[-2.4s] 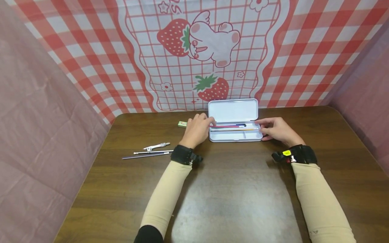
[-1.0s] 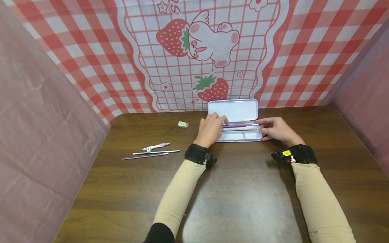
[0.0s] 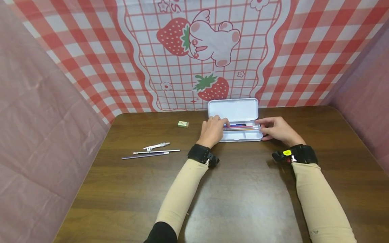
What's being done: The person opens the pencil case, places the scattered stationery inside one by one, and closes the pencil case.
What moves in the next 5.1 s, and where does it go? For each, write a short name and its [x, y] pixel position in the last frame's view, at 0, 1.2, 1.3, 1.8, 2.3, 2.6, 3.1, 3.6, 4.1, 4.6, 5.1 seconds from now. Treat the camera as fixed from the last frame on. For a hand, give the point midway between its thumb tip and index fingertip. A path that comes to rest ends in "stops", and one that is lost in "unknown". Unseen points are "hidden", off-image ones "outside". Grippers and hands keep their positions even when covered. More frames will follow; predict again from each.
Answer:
left hand: [228, 127] [229, 127] [229, 126] [229, 127] [229, 127] [229, 127] [230, 126] [228, 126] [223, 128] [215, 129] [209, 130]

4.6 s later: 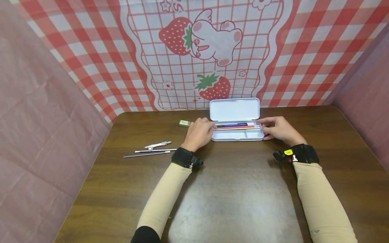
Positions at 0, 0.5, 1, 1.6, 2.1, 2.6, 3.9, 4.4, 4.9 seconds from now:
left hand: [217, 129] [211, 130] [202, 132] [192, 134] [188, 137] [182, 135] [163, 141] [161, 143] [162, 145]

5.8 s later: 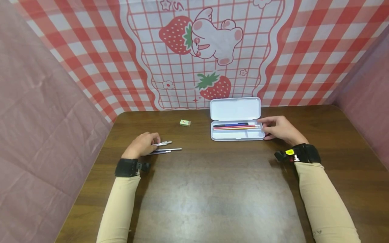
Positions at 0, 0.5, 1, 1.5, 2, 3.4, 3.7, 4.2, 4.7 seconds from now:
white drawing compass: [159, 144] [159, 144] [160, 144] [160, 142] [159, 140] [158, 134] stops
left hand: [162, 144] [162, 144] [162, 144] [162, 143] [162, 141] [161, 134] stops

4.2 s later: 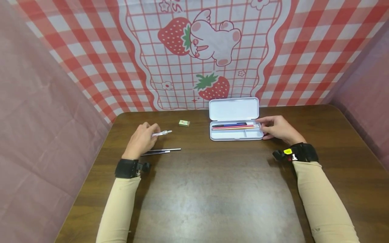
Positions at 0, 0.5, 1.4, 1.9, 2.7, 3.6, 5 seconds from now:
white drawing compass: [159, 134] [160, 133] [172, 130] [179, 131] [192, 128] [207, 129] [224, 129]
left hand: [162, 134] [163, 133] [174, 131] [180, 131] [193, 129] [207, 129] [224, 128]

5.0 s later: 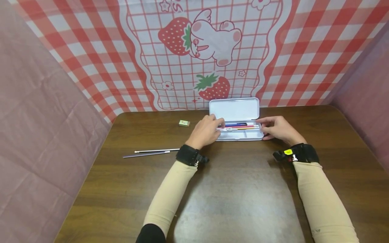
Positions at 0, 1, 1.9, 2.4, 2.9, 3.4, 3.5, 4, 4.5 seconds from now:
white drawing compass: [224, 129] [228, 129] [230, 133] stops
left hand: [224, 129] [230, 129] [230, 132] [231, 134] [231, 134] [231, 133] [231, 132] [230, 128] [230, 127]

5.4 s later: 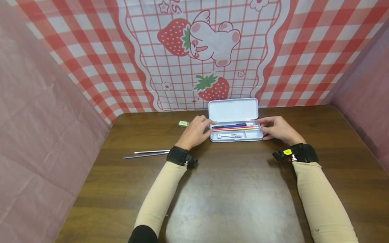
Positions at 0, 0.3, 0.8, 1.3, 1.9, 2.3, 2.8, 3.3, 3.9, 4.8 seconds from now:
left hand: [217, 127] [212, 127] [205, 124] [198, 124] [191, 122] [191, 122] [191, 123] stops

